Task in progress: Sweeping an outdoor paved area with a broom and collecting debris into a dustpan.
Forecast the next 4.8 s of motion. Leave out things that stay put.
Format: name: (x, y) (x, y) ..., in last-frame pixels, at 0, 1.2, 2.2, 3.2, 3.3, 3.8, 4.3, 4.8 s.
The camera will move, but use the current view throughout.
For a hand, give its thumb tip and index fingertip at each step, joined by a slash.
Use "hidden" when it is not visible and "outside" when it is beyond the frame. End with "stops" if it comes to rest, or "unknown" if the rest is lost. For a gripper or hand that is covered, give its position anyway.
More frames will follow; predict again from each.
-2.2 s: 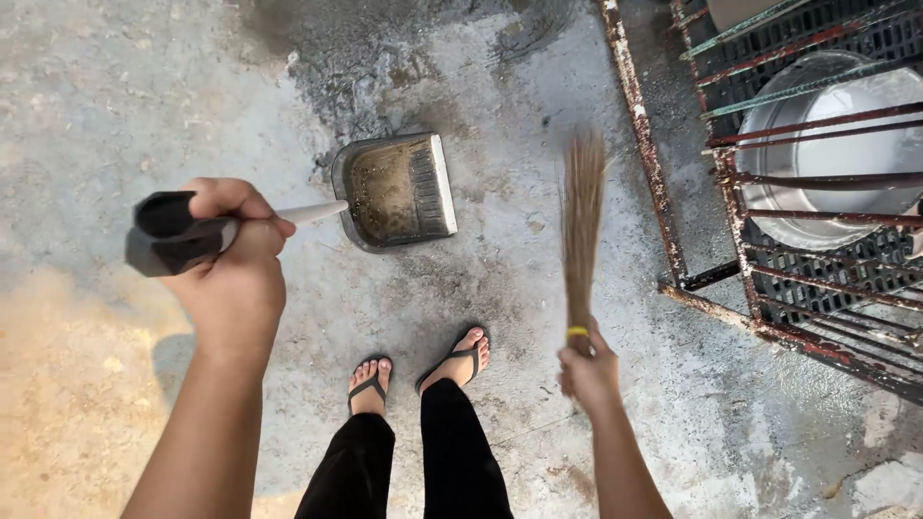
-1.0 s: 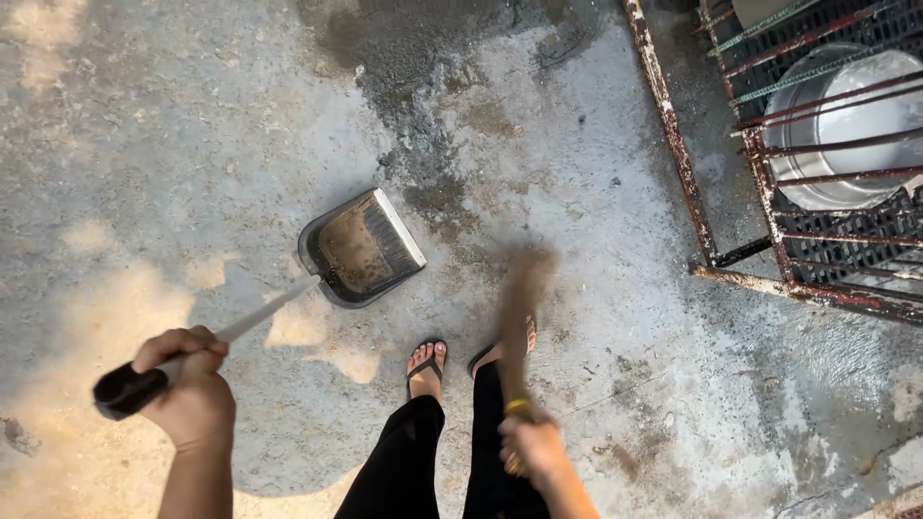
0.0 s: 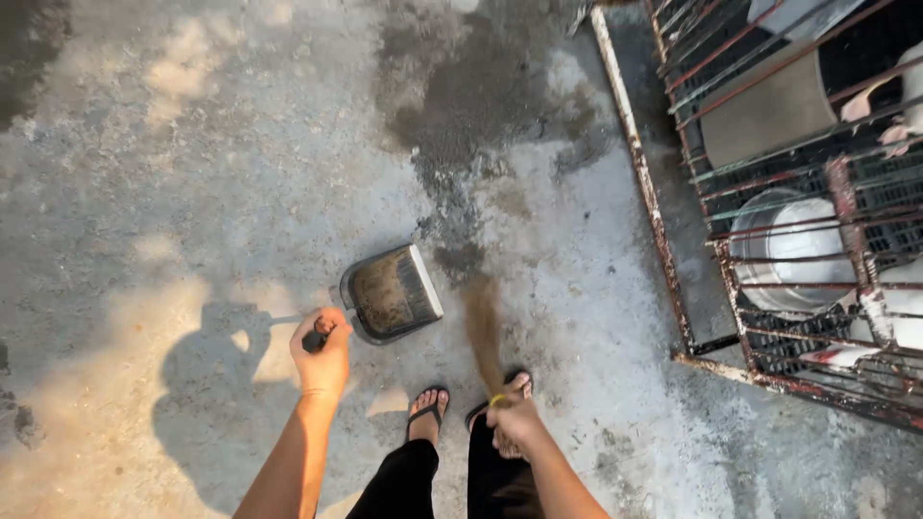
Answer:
long-handled dark dustpan: (387, 294) (415, 109) (416, 33) (426, 49) (456, 37) (483, 31) (465, 51) (426, 111)
stick broom with yellow band: (487, 360) (586, 116) (534, 134) (617, 101) (617, 142) (612, 117) (625, 160) (583, 128)
left hand: (342, 332)/(341, 327) (355, 140)/(353, 148) (400, 65)/(400, 75) (374, 95)/(375, 98) (431, 82)/(432, 83) (503, 78)/(500, 90) (462, 103)/(460, 113) (371, 190)/(371, 189)
right hand: (496, 422)/(497, 396) (601, 182)/(613, 162) (597, 162)/(586, 150) (637, 164)/(648, 150) (630, 197)/(635, 184) (633, 178)/(643, 155) (627, 215)/(637, 197) (616, 189)/(619, 167)

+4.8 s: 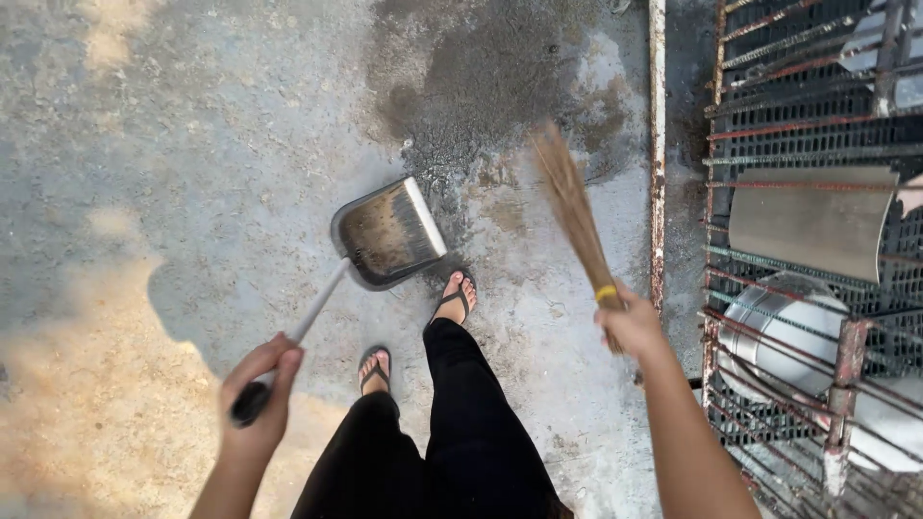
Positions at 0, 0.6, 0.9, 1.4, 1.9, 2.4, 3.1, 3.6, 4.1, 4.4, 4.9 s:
long-handled dark dustpan: (384, 236) (349, 373) (371, 404) (422, 474) outside outside outside outside outside outside outside
stick broom with yellow band: (580, 231) (519, 378) (435, 437) outside outside outside outside outside outside outside outside
left hand: (301, 359)/(302, 353) (240, 467)/(241, 459) (258, 486)/(259, 481) (306, 507)/(309, 505) outside outside outside outside outside outside outside
right hand: (596, 326)/(610, 285) (500, 458)/(511, 438) outside/(449, 484) outside outside outside outside outside outside outside outside

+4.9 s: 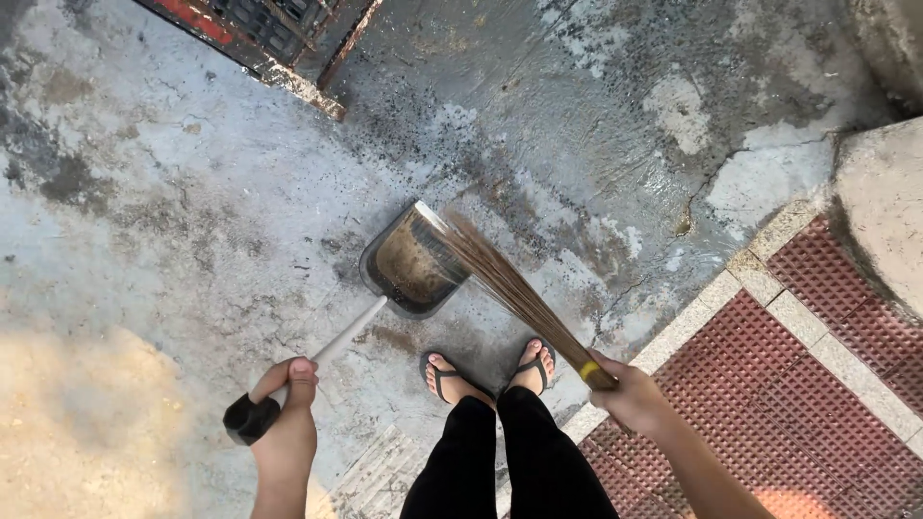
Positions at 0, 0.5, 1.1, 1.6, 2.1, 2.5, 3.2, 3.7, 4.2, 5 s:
long-handled dark dustpan: (414, 264) (433, 267) (405, 293) (354, 309) (328, 281) (374, 255) (483, 125) (574, 4) (526, 68) outside
stick broom with yellow band: (529, 307) (557, 315) (557, 329) (496, 341) (470, 308) (541, 268) outside (707, 52) (748, 32) (839, 39)
left hand: (301, 365)/(309, 365) (282, 394)/(292, 398) (295, 427)/(303, 427) (254, 438)/(264, 435) (171, 399)/(204, 402) (188, 326)/(185, 317) (364, 245)/(324, 225) (419, 67)/(421, 61) (361, 139)/(380, 144) outside
right hand: (593, 396)/(589, 344) (614, 424)/(615, 372) (572, 443)/(584, 395) (561, 424)/(562, 373) (503, 395)/(511, 352) (568, 368)/(579, 336) (878, 88)/(886, 41) (771, 116)/(751, 100) (852, 98)/(818, 92) (899, 107)/(877, 100)

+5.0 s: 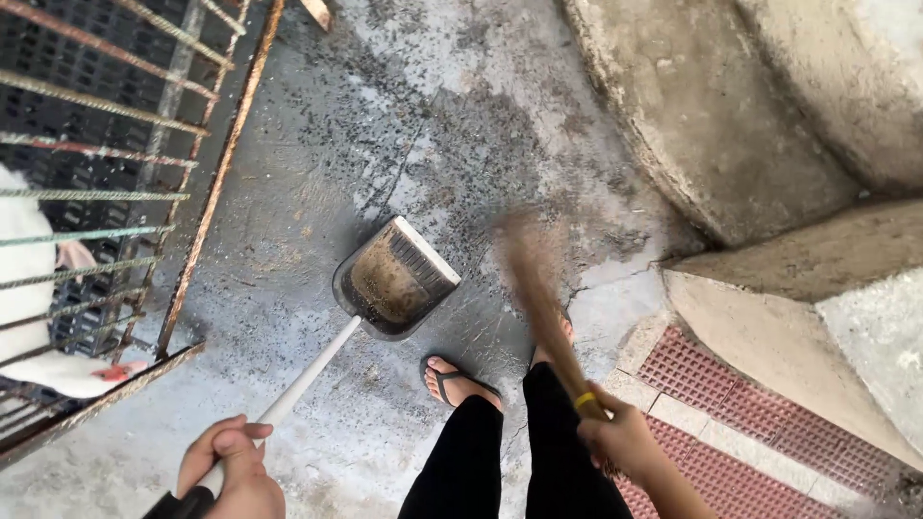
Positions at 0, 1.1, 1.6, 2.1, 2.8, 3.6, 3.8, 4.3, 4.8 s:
long-handled dark dustpan: (392, 281) (334, 259) (327, 265) (294, 292) (239, 327) (294, 331) (276, 332) (220, 358) (189, 397)
stick broom with yellow band: (551, 332) (486, 266) (473, 248) (451, 211) (364, 149) (311, 198) (330, 181) (338, 206) (335, 245)
left hand: (219, 432)/(231, 426) (222, 420)/(225, 410) (208, 431)/(213, 423) (199, 463)/(196, 458) outside outside outside outside outside
right hand: (590, 429)/(591, 388) (592, 330)/(572, 285) (573, 289)/(552, 251) (536, 247)/(521, 207) (468, 192)/(445, 148) (402, 200)/(375, 177) (430, 182)/(403, 156) (438, 209)/(405, 185) (431, 230)/(401, 214)

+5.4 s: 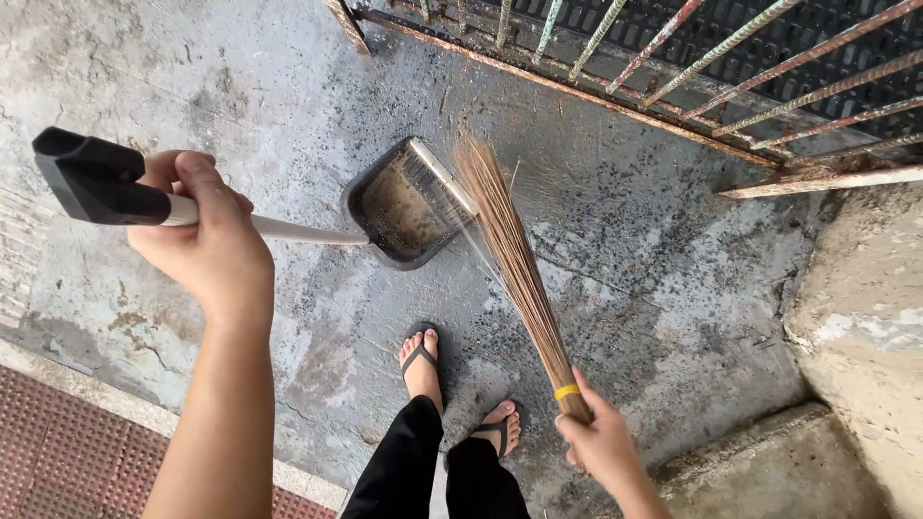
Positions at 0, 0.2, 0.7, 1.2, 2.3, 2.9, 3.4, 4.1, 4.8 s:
long-handled dark dustpan: (405, 206) (408, 208) (412, 215) (416, 215) (372, 168) (347, 174) (336, 178) (314, 196) (257, 190)
stick broom with yellow band: (525, 288) (535, 294) (521, 304) (507, 315) (566, 172) (559, 169) (566, 211) (590, 246) (646, 204)
left hand: (188, 164)/(206, 165) (186, 169)/(204, 171) (185, 176)/(204, 177) (185, 173)/(200, 179) (116, 154)/(126, 155) (130, 141)/(137, 145) (127, 139)/(140, 146) outside/(17, 219) outside
right hand: (561, 425)/(575, 368) (553, 429)/(574, 373) (529, 437)/(552, 382) (543, 473)/(557, 406) (533, 238)/(553, 219) (601, 280)/(607, 229) (579, 330)/(597, 281) (586, 358)/(618, 309) (590, 258)/(624, 246)

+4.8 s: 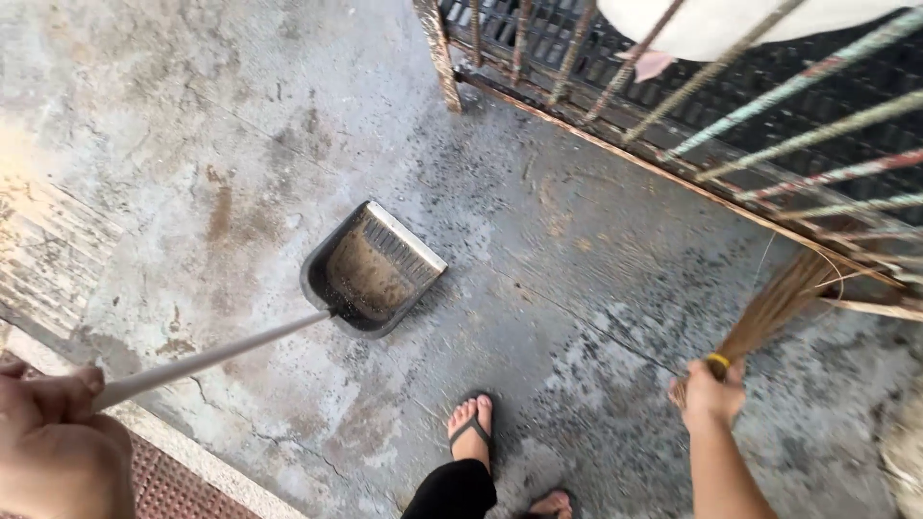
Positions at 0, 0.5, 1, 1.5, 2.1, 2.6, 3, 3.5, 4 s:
long-handled dark dustpan: (369, 271) (361, 258) (346, 290) (306, 359) (163, 408) (71, 390) (18, 362) outside outside
stick broom with yellow band: (764, 317) (533, 221) (561, 266) (512, 369) (488, 390) (404, 342) (290, 370) (228, 290) (199, 342)
left hand: (26, 382)/(51, 387) (40, 352)/(56, 353) (38, 322)/(57, 341) (59, 342)/(77, 338) outside outside outside outside outside
right hand: (693, 366)/(730, 356) (553, 327)/(560, 282) (585, 405)/(597, 351) (558, 505)/(564, 436) outside/(510, 478) (410, 504)/(449, 432) (322, 515)/(358, 428) (273, 389)/(303, 323) (238, 425)/(269, 360)

